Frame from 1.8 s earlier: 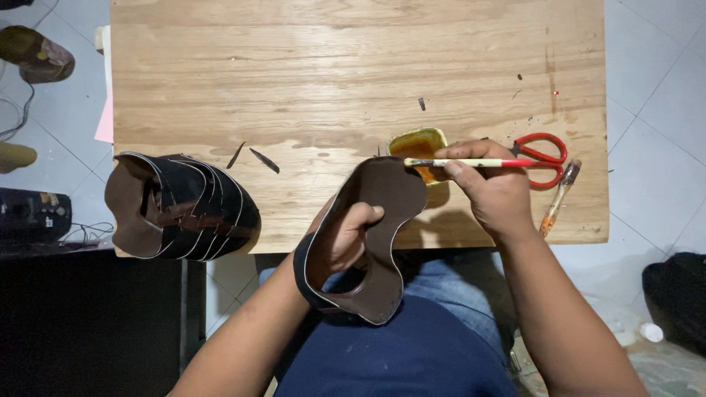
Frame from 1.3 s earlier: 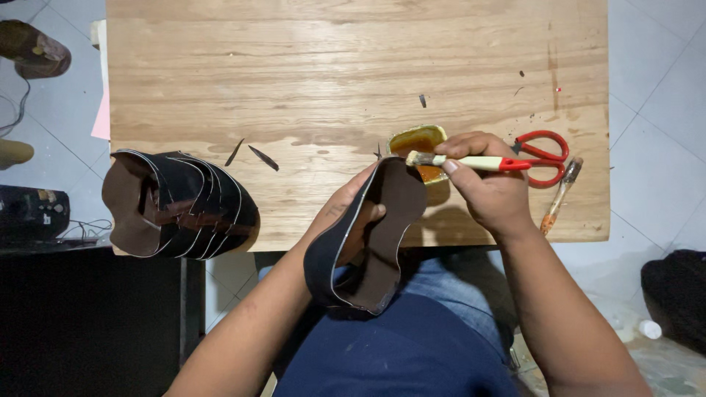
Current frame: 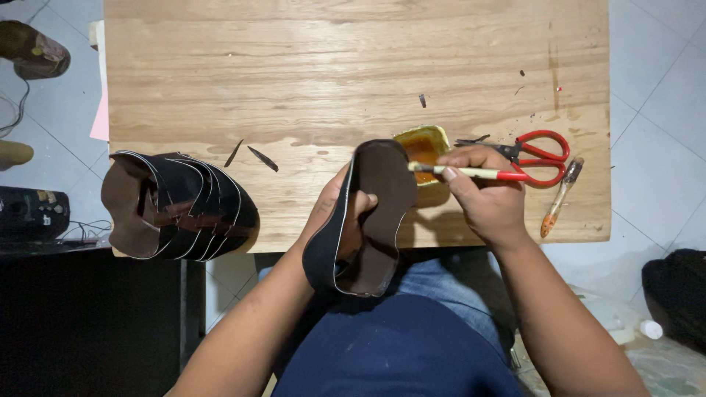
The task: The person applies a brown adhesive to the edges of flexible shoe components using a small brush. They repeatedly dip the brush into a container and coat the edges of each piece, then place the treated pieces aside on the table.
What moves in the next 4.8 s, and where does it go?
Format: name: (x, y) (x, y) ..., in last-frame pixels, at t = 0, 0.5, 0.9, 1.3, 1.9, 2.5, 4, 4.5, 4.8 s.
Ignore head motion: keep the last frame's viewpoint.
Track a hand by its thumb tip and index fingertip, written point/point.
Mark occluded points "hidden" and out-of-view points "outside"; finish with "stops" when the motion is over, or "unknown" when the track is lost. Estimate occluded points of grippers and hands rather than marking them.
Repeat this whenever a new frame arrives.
small brush with cream and red handle: (469, 172) (492, 186) (463, 176) (463, 180) (467, 186) (462, 175) (468, 171) stops
black and brown shoe upper: (362, 221) (343, 221) (362, 220) (360, 220) (362, 213) (363, 207) (300, 183) (354, 193) (356, 196)
left hand: (372, 200)/(387, 160) (357, 200)/(363, 190) (381, 216)/(389, 186) (378, 217)/(388, 180) (379, 210)/(386, 178) (381, 198)/(386, 176) (327, 172)/(326, 168) (381, 203)/(380, 204) (386, 206)/(394, 192)
right hand: (451, 173)/(455, 169) (472, 183)/(474, 174) (450, 177)/(448, 166) (446, 177)/(447, 171) (448, 187)/(449, 182) (448, 176)/(445, 165) (451, 176)/(456, 162) stops

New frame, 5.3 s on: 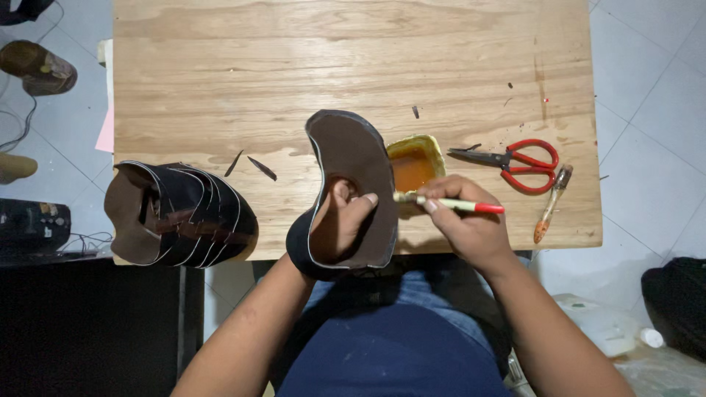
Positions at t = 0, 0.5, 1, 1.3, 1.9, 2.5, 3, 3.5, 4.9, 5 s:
small brush with cream and red handle: (449, 204) (450, 185) (454, 191) (450, 191) (448, 200) (437, 216) (430, 196) (477, 161) (462, 195) (458, 191)
black and brown shoe upper: (345, 195) (348, 207) (345, 208) (345, 207) (343, 194) (338, 188) (335, 189) (322, 178) (350, 183) (351, 182)
left hand: (373, 198)/(375, 188) (380, 217)/(388, 207) (377, 218)/(382, 220) (376, 215)/(384, 206) (366, 195)/(366, 198) (359, 185)/(355, 179) (356, 187)/(356, 188) (343, 174)/(346, 169) (372, 177)/(368, 193) (372, 177)/(369, 191)
right hand: (432, 205)/(432, 199) (433, 192)/(433, 182) (436, 191)/(439, 184) (435, 195)/(435, 188) (429, 202)/(427, 194) (416, 219)/(416, 211) (411, 198)/(412, 190) (465, 158)/(467, 156) (444, 192)/(446, 185) (441, 197)/(443, 189)

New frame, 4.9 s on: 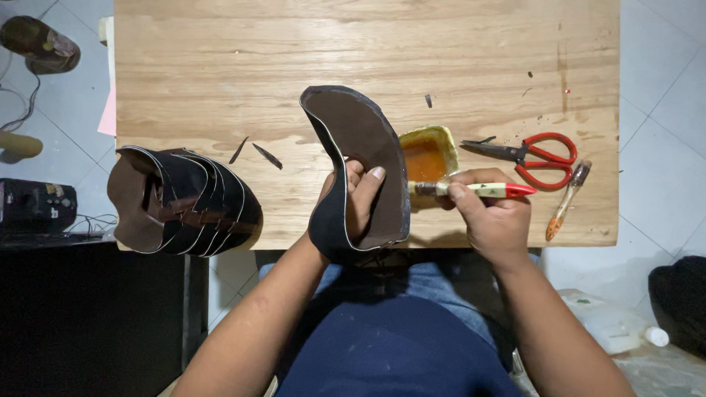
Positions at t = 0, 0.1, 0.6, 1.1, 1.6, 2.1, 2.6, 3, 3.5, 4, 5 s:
small brush with cream and red handle: (474, 190) (470, 186) (466, 167) (454, 209) (494, 160) (476, 162) stops
black and brown shoe upper: (357, 174) (359, 173) (359, 185) (355, 170) (361, 192) (329, 170) (330, 68) outside outside outside hidden
black and brown shoe upper: (151, 200) (151, 200) (151, 200) (151, 200) (151, 200) (151, 200) (151, 200) (151, 200) (151, 200) (151, 200) (140, 147)
left hand: (381, 168)/(376, 185) (381, 169)/(377, 183) (388, 191)/(396, 192) (375, 173)/(378, 175) (341, 160)/(344, 132) (353, 156)/(364, 176) (343, 165)/(348, 156) (363, 173)/(367, 170) (368, 171)/(368, 173) (349, 168)/(349, 173) (198, 183)/(189, 164)
right hand: (456, 186)/(458, 179) (452, 191)/(454, 183) (448, 169)/(449, 160) (439, 213)/(438, 207) (493, 137)/(483, 146) (437, 221)/(444, 186) (383, 148)/(373, 127) outside unknown

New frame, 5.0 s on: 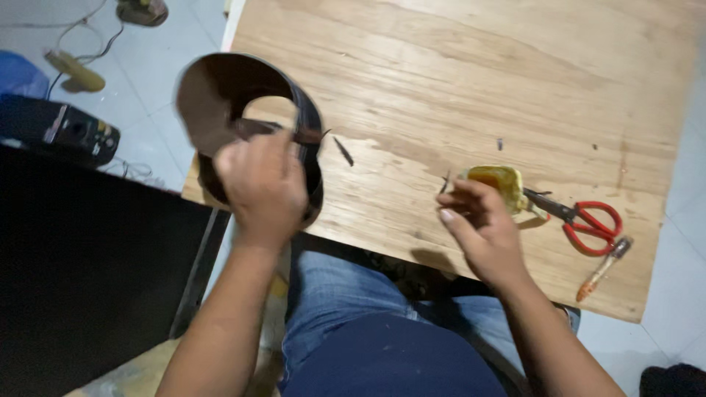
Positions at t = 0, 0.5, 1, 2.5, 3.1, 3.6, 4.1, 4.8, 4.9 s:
small brush with cream and red handle: (533, 208) (533, 208) (533, 208) (531, 190) (520, 212) (509, 217) (509, 229) (512, 218) (510, 220)
black and brown shoe upper: (248, 108) (375, 138) (381, 193) (403, 213) (422, 176) (444, 194) (434, 215) (448, 215) (448, 219)
left hand: (288, 154)/(287, 135) (403, 220)/(416, 204) (421, 242)/(423, 223) (392, 212)/(406, 203) (426, 208)/(433, 212) (435, 205)/(443, 212) (434, 200)/(436, 206) (436, 198)/(450, 190) (436, 197)/(450, 188)
right hand: (445, 214)/(454, 185) (437, 195)/(459, 166) (469, 214)/(489, 190) (502, 195)/(511, 183) (497, 213)/(500, 199) (486, 216)/(492, 205) (484, 228)/(487, 219) (488, 215)/(491, 206) (485, 218)/(488, 210)

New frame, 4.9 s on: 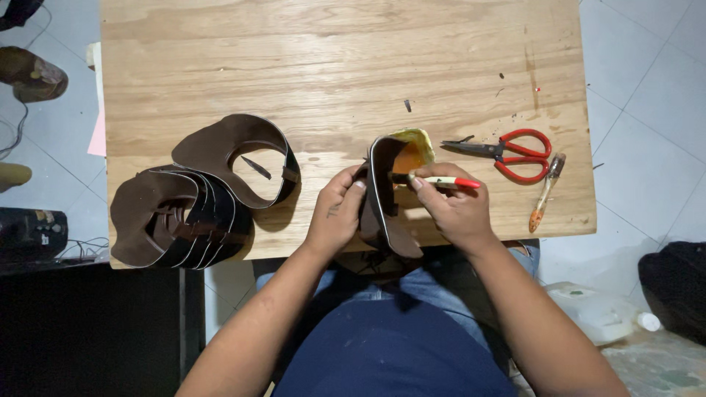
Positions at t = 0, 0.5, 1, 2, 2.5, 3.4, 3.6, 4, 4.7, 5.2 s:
small brush with cream and red handle: (437, 180) (435, 194) (451, 169) (426, 176) (408, 163) (441, 168) (444, 164) (425, 154) (430, 162) (432, 165)
black and brown shoe upper: (386, 196) (386, 189) (381, 201) (372, 197) (363, 183) (324, 206) (328, 205) (348, 202) (361, 191) (350, 200)
left hand: (364, 180)/(376, 166) (361, 172)/(369, 158) (363, 174)/(369, 156) (357, 159)/(355, 134) (353, 153)/(359, 131) (340, 148)/(340, 143) (352, 145)/(357, 148) (370, 152)/(370, 132) (369, 142)/(367, 128) (355, 139)/(353, 115)
right hand: (418, 185)/(418, 175) (414, 201)/(413, 189) (435, 166)/(437, 150) (406, 179)/(402, 168) (395, 169)/(394, 156) (422, 173)/(427, 162) (425, 168)/(427, 164) (404, 158)/(404, 147) (407, 170)/(408, 165) (416, 166)/(415, 160)

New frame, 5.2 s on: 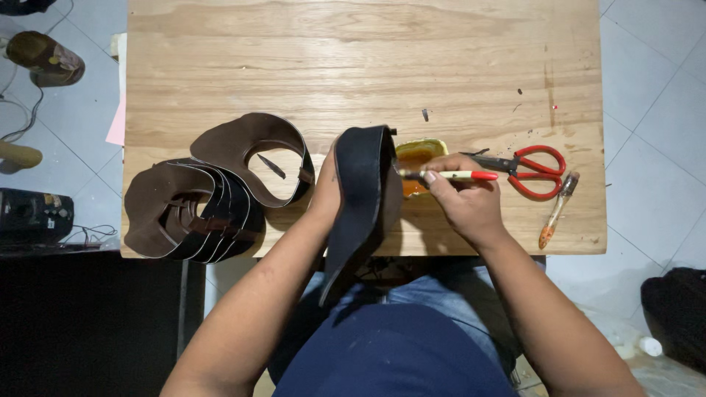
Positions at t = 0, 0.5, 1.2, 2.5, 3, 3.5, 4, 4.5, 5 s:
small brush with cream and red handle: (448, 175) (447, 176) (446, 180) (447, 190) (452, 194) (447, 165) (455, 177) (472, 172) (464, 169)
black and brown shoe upper: (362, 204) (359, 206) (362, 223) (357, 222) (354, 218) (383, 209) (329, 186) (358, 207) (365, 210)
left hand: (372, 145)/(371, 120) (376, 158)/(381, 149) (382, 201)/(383, 179) (387, 210)/(387, 192) (386, 205)/(388, 187) (352, 189)/(358, 169) (329, 146)/(333, 146) (384, 185)/(389, 192) (394, 197)/(391, 208)
right hand: (430, 175)/(429, 169) (429, 179)/(428, 172) (428, 186)/(425, 177) (430, 190)/(429, 181) (431, 192)/(432, 188) (431, 168)/(435, 158) (442, 182)/(445, 170) (453, 175)/(449, 164) (440, 172)/(441, 163)

